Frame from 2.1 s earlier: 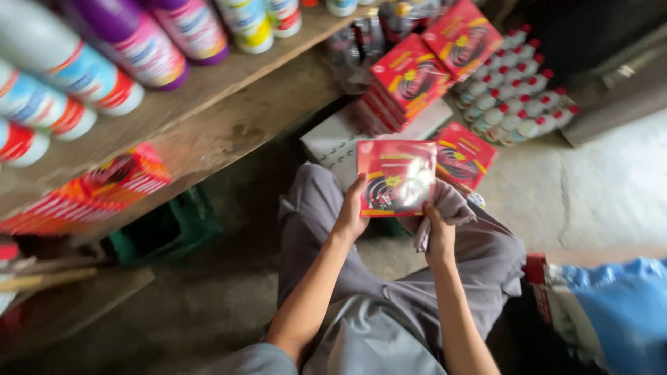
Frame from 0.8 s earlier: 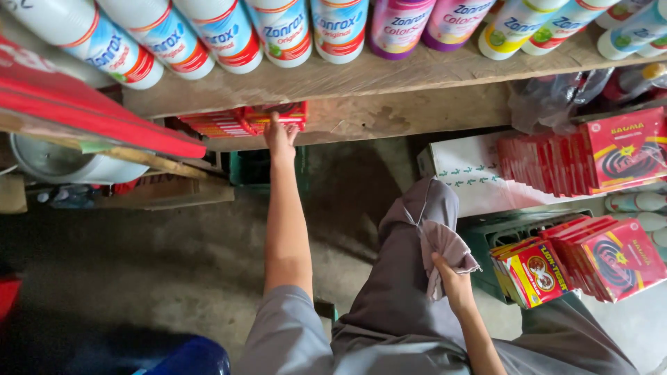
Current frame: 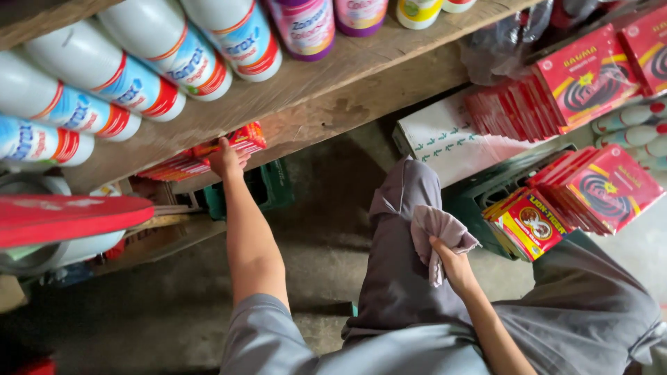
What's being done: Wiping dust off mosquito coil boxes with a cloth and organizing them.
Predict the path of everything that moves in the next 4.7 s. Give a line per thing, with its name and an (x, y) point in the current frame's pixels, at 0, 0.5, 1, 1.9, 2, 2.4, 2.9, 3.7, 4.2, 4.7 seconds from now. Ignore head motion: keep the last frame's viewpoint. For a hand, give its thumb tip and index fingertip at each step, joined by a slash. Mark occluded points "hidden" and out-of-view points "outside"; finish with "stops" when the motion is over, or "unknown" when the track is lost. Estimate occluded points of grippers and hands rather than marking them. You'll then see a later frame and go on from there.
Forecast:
red mosquito coil box: (231, 142) (282, 139) stops
red mosquito coil box: (613, 187) (613, 187) (613, 187) (613, 187) (595, 206) (611, 209) (648, 243) (631, 257) (579, 223) (566, 220)
pale pink cloth: (440, 237) (455, 254) outside outside outside outside (632, 328) (526, 261) (562, 248) (607, 219)
left hand: (223, 135)/(229, 148) (265, 164)/(262, 190) (370, 164)/(359, 165) (519, 173)/(503, 170) (521, 183)/(504, 169) (535, 191)/(524, 188) (544, 217)/(544, 204) (531, 264)/(537, 226) (487, 179)/(537, 195) (487, 175)/(540, 185)
right hand: (435, 238)/(429, 240) (447, 265)/(494, 233) outside outside outside outside (630, 326)/(618, 315) (492, 293)/(527, 244) (516, 274)/(561, 228) (538, 238)/(598, 198)

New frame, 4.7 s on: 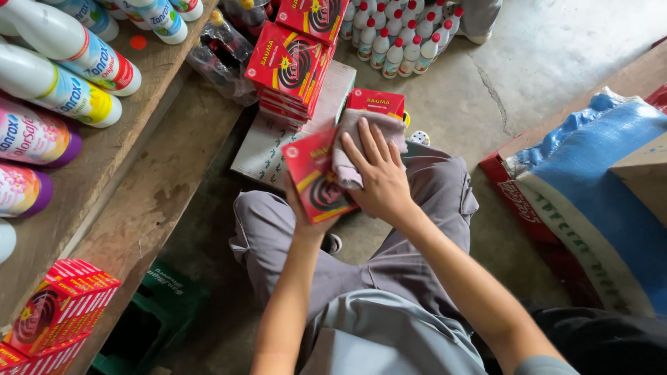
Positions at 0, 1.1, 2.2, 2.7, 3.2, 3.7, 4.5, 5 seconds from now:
red mosquito coil box: (324, 175) (353, 166) (339, 173) (347, 213) (358, 179) (328, 183) (381, 195) (368, 206)
pale pink cloth: (365, 144) (325, 176) (373, 209) (351, 163) (335, 209) (359, 201) (337, 202) (366, 154)
left hand: (280, 174)/(325, 148) (305, 183)/(319, 160) (314, 161)/(338, 156) (328, 185)/(347, 170) (308, 215)/(322, 190) (326, 204)/(345, 189) (320, 232)/(309, 194) (330, 193)/(353, 179)
right hand: (346, 189)/(343, 137) (318, 219)/(297, 173) (374, 205)/(378, 187) (337, 204)/(329, 158) (330, 249)/(320, 200) (348, 234)/(344, 198) (331, 250)/(313, 199) (357, 170)/(370, 137)

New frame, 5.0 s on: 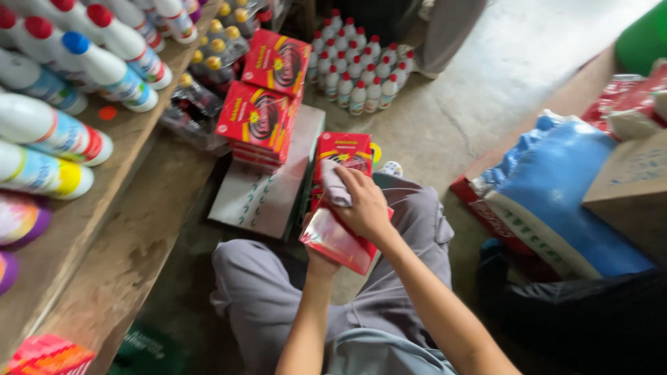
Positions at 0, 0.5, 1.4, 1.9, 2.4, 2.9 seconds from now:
red mosquito coil box: (344, 233) (346, 211) (353, 214) (346, 233) (332, 212) (315, 209)
pale pink cloth: (336, 183) (313, 224) (396, 216) (326, 209) (314, 236) (339, 169)
left hand: (306, 224)/(327, 208) (305, 238)/(310, 215) (318, 223)/(319, 208) (303, 229)/(332, 208) (297, 235)/(312, 216) (275, 214)/(305, 191)
right hand: (328, 200)/(337, 167) (319, 277)/(291, 226) (377, 219)/(381, 209) (324, 249)/(315, 207) (317, 282)/(296, 234) (329, 186)/(346, 154)

